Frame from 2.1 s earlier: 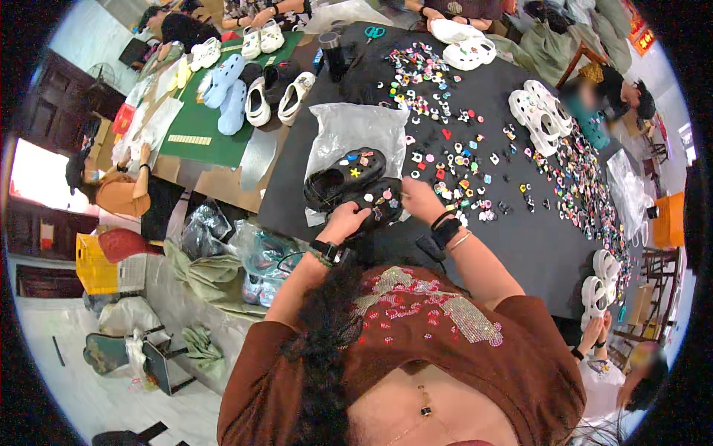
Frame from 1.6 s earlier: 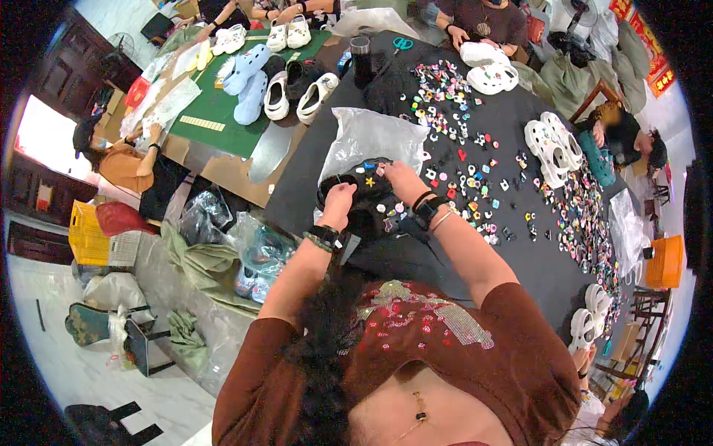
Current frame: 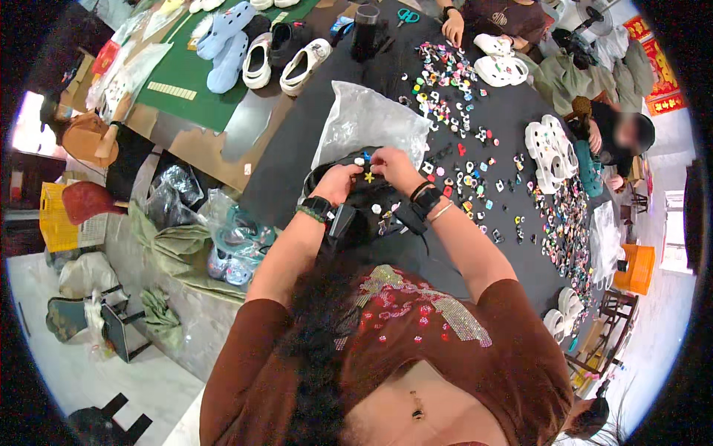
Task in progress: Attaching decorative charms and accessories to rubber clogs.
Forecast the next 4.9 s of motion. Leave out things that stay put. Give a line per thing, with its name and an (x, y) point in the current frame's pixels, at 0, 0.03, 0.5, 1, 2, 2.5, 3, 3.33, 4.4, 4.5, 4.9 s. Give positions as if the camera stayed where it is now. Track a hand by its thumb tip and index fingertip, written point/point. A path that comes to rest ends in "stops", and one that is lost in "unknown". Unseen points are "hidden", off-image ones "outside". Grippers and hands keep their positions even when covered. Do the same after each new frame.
black clog with yellow star charm: (353, 174) (354, 173) (347, 182) (351, 180) (334, 183) (322, 185) (238, 137) (226, 73) (252, 42) stops
black clog with charms: (373, 219) (373, 219) (373, 219) (373, 219) (374, 217) (361, 227) (280, 153) (261, 73) (290, 43) stops
translucent white plastic bag: (372, 132) (372, 132) (372, 132) (372, 132) (372, 132) (372, 132) (362, 169) (362, 165) (364, 160) (366, 162) (350, 156)
left hand: (360, 171)/(363, 173) (365, 171)/(368, 174) (356, 185)/(356, 187) (360, 176)/(360, 182) (337, 228)/(329, 203) (319, 210)/(315, 200) (249, 163)/(233, 160) (236, 88)/(222, 90) (269, 68)/(262, 65) (281, 93)/(276, 88) (313, 190)/(293, 156)
right hand: (371, 171)/(372, 163) (376, 171)/(377, 163) (365, 172)/(366, 169) (363, 170)/(364, 167) (406, 185)/(407, 186) (404, 204)/(400, 198) (398, 204)/(399, 203) (399, 208)/(403, 208) (400, 215)/(404, 213) (400, 213)/(402, 210) (373, 199)/(368, 191)

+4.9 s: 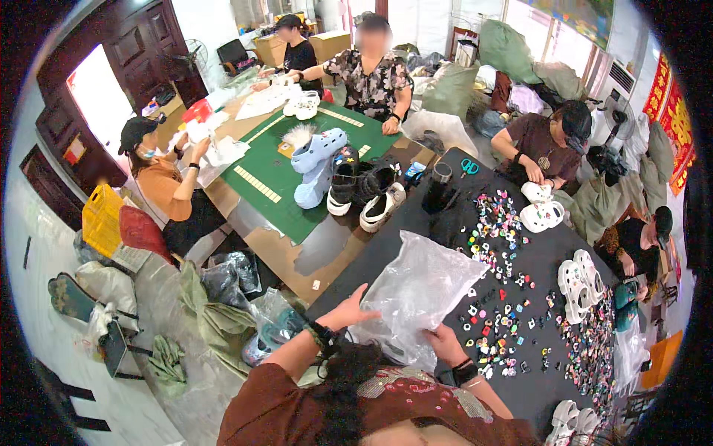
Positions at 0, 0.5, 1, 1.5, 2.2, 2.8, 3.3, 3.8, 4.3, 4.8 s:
translucent white plastic bag: (417, 295) (391, 305) (329, 175) (273, 161) (247, 209) (244, 206) (256, 165) (309, 87) (321, 145) (315, 166)
left hand: (380, 317)/(366, 285) (382, 336)/(384, 320) (335, 203)/(326, 189) (320, 177)/(306, 158) (277, 271)/(269, 265) (272, 249)/(269, 247) (246, 173)/(240, 174) (294, 128)/(288, 122) (307, 179)/(299, 175) (264, 301)/(264, 301)
right hand: (426, 332)/(424, 325) (410, 342)/(404, 328) (422, 355)/(440, 331) (423, 357)/(440, 333) (431, 358)/(449, 333) (431, 369)/(452, 344) (428, 368)/(448, 345) (424, 367)/(443, 344) (424, 366)/(443, 343) (433, 360)/(447, 334)

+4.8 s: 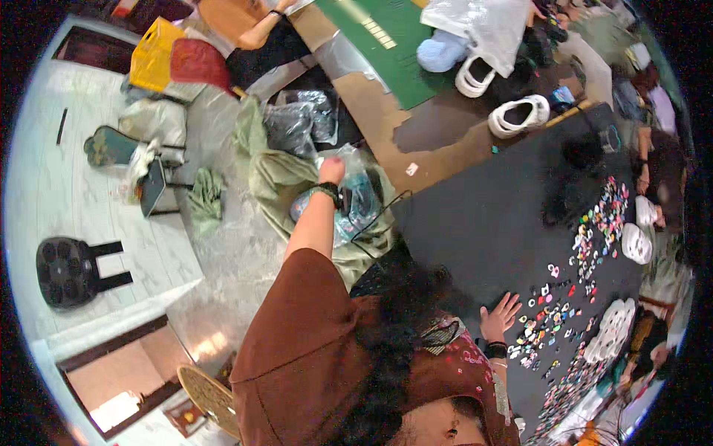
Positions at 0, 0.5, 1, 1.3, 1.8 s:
teal clogs in clear bag: (356, 195) (356, 196) (374, 193) (366, 193) (354, 189)
left hand: (351, 163)/(351, 161) (345, 205)/(342, 202) (367, 195)/(353, 201) (346, 203)/(343, 205) (319, 196)/(318, 199)
right hand: (486, 313)/(513, 297) (493, 316)/(519, 303) (494, 327)/(522, 315) (489, 323)/(517, 309) (482, 315)/(511, 304)

